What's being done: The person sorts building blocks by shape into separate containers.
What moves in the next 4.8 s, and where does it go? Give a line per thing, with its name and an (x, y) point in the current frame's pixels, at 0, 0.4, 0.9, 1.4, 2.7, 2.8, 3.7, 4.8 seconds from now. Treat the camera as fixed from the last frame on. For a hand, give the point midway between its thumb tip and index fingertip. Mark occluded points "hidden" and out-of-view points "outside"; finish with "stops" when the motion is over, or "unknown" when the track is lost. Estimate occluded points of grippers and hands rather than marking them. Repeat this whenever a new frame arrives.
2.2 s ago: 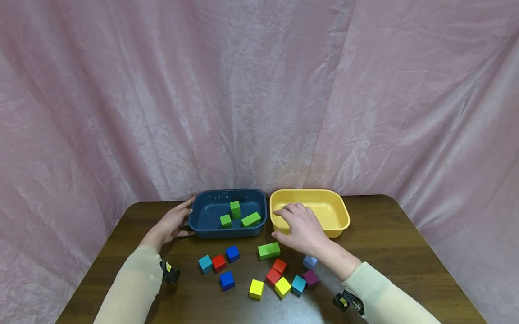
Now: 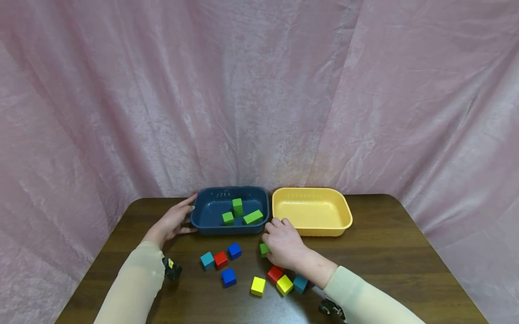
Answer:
green rectangular block: (268, 248) (267, 249) (267, 248) (264, 245) (265, 228) (265, 226) (263, 208) (257, 195)
right hand: (263, 247) (264, 246) (263, 246) (261, 245) (261, 227) (261, 226) (261, 208) (255, 195)

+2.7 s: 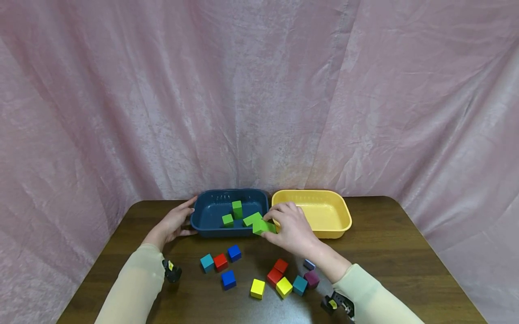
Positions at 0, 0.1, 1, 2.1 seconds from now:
green rectangular block: (264, 229) (264, 227) (263, 209) (257, 196)
right hand: (261, 228) (261, 227) (260, 210) (254, 196)

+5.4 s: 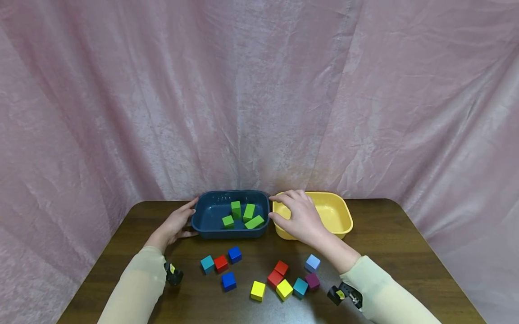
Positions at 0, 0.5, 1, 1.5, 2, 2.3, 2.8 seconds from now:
right hand: (268, 207) (284, 208) (300, 206) (316, 200) (336, 190) (345, 188) (349, 192)

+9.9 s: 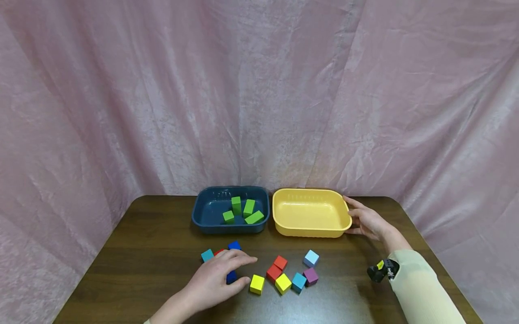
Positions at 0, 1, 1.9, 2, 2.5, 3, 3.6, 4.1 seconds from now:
yellow cube: (257, 284) (257, 284) (257, 284) (257, 284) (257, 284) (260, 270) (265, 240) (276, 218)
left hand: (251, 268) (255, 277) (256, 281) (255, 282) (254, 284) (257, 271) (262, 240) (272, 218)

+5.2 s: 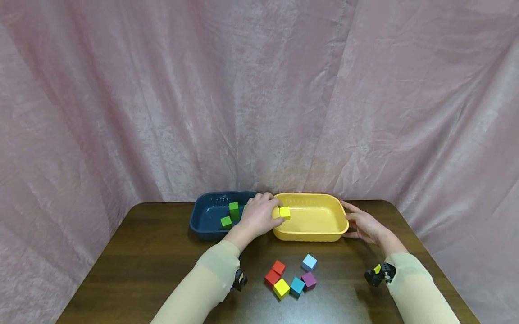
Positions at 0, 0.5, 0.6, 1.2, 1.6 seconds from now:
yellow cube: (285, 213) (283, 225) stops

